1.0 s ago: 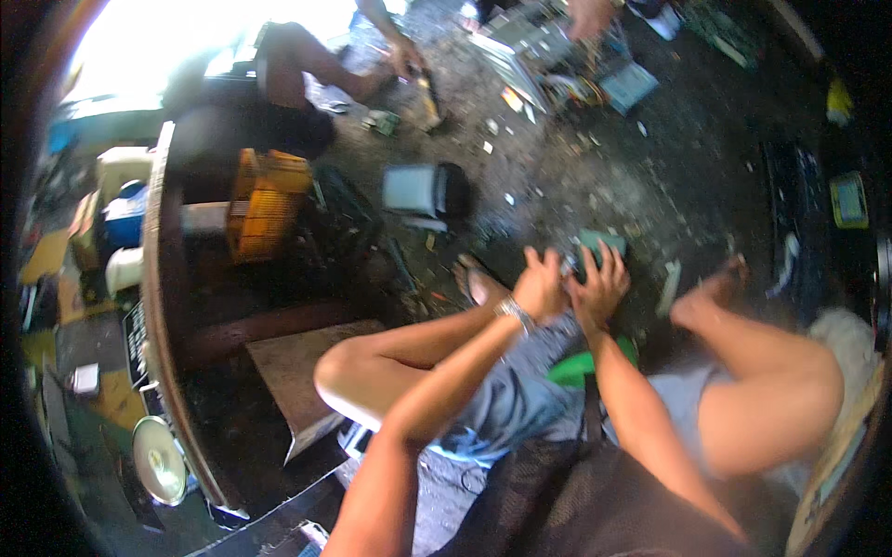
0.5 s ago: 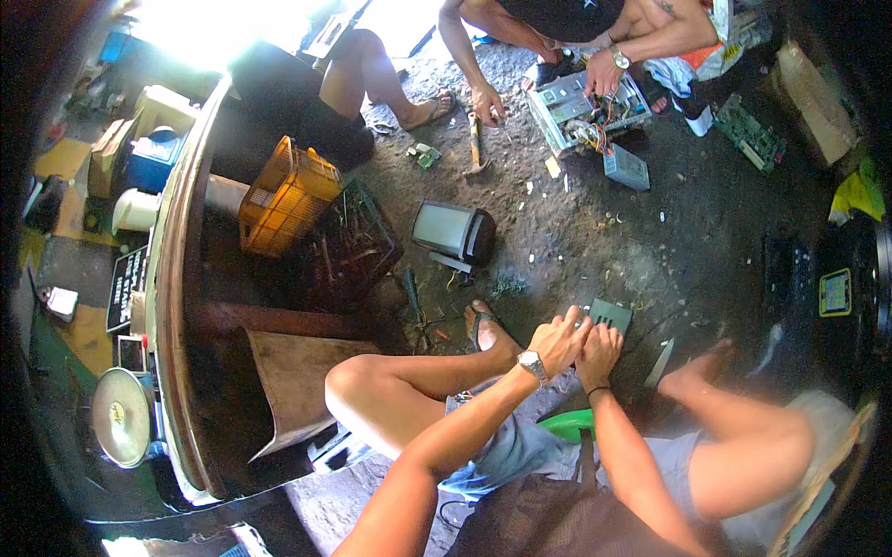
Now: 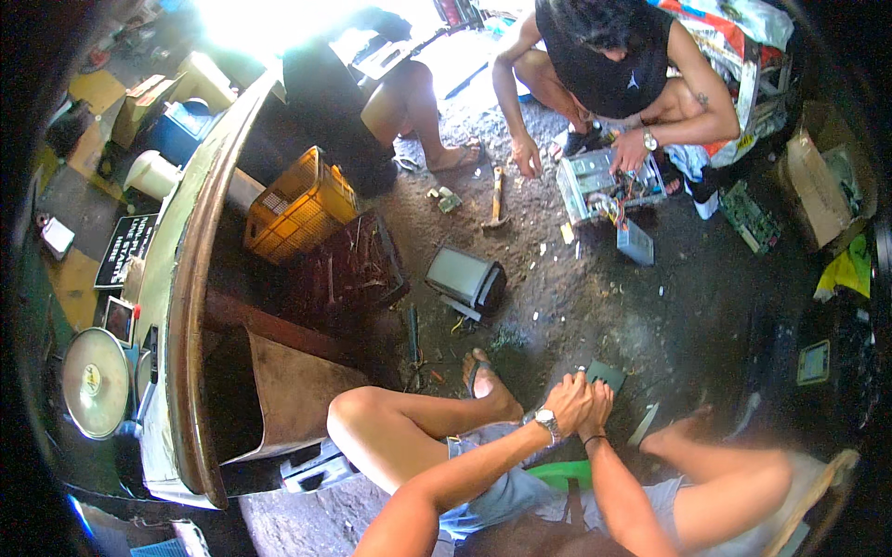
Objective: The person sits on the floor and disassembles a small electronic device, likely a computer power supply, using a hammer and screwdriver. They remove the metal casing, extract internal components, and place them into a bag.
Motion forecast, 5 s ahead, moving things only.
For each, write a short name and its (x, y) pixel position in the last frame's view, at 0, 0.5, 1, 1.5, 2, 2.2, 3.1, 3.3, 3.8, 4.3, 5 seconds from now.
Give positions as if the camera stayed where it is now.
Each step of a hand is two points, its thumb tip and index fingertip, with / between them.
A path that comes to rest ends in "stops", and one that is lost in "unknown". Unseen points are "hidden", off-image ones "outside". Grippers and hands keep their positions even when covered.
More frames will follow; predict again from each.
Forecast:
dark green slotted device casing: (605, 377) (611, 379) (608, 379) (606, 377) (597, 388) (596, 393) (596, 383) (601, 370) (603, 372) (659, 366) (690, 357)
device chassis with blue control panel: hidden hidden hidden hidden hidden hidden (604, 395) (600, 381) (604, 391) (565, 369) (591, 383)
yellow-handled screwdriver: hidden hidden hidden hidden (543, 358) (521, 340) stops
left hand: (582, 403)/(582, 385) (589, 393)/(596, 375) (588, 395)/(590, 379) (583, 389)/(575, 381) (537, 360)/(533, 361) (554, 392)/(551, 391) (590, 396)/(597, 384) (593, 393)/(596, 377) (601, 367)/(604, 357) (532, 344)/(529, 348) (501, 323)/(505, 310)
right hand: (575, 391)/(585, 379) (574, 387)/(582, 384) (574, 389)/(583, 385) (576, 390)/(584, 392) (587, 385)/(585, 378) (626, 382)/(642, 366) (614, 401)/(624, 384) (613, 382)/(632, 372) (596, 352)/(597, 349) (696, 343)/(699, 345) (708, 385)/(706, 387)

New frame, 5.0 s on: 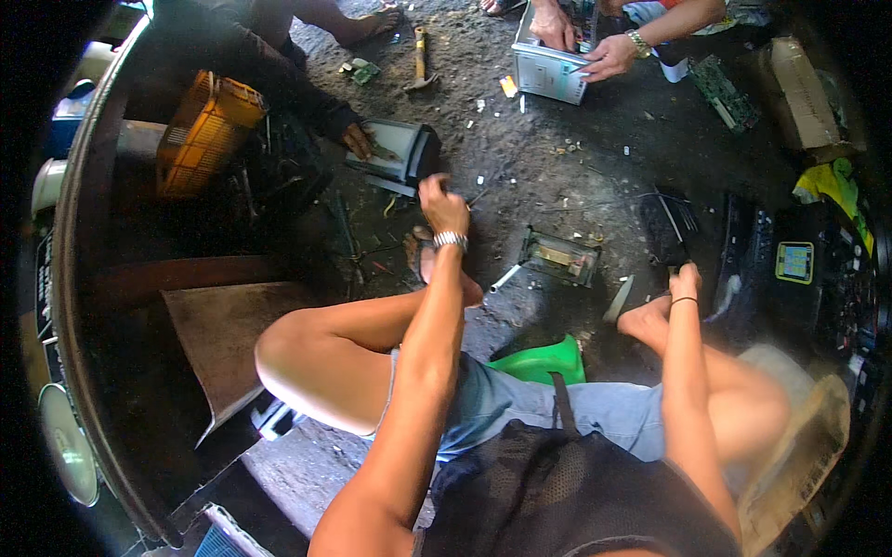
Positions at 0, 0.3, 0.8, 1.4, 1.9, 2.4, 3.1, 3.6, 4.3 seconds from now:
dark green slotted device casing: (666, 226) (660, 240) (638, 231) (657, 243) stops
device chassis with blue control panel: (560, 258) (560, 258) (560, 258) (560, 244) (590, 244) (596, 241) (595, 245) (615, 260) (618, 258)
dark-handled pliers: hidden hidden (376, 157) (489, 267) (552, 262) (545, 259) (549, 244) (565, 251) (583, 239)
left hand: (443, 194)/(445, 178) (364, 162)/(381, 137) (373, 171)/(367, 156) (485, 245)/(487, 246) (541, 304)/(544, 282) (546, 309)/(544, 267) (536, 275)/(543, 247) (547, 280)/(556, 258) (579, 262)/(578, 241)
right hand: (688, 259)/(684, 260) (665, 280)/(668, 281) (653, 213)/(661, 201) (538, 251)/(559, 230) (612, 232)/(599, 233) (620, 229)/(609, 238) (613, 230)/(603, 235) (613, 234)/(601, 217) (611, 212)/(599, 219)

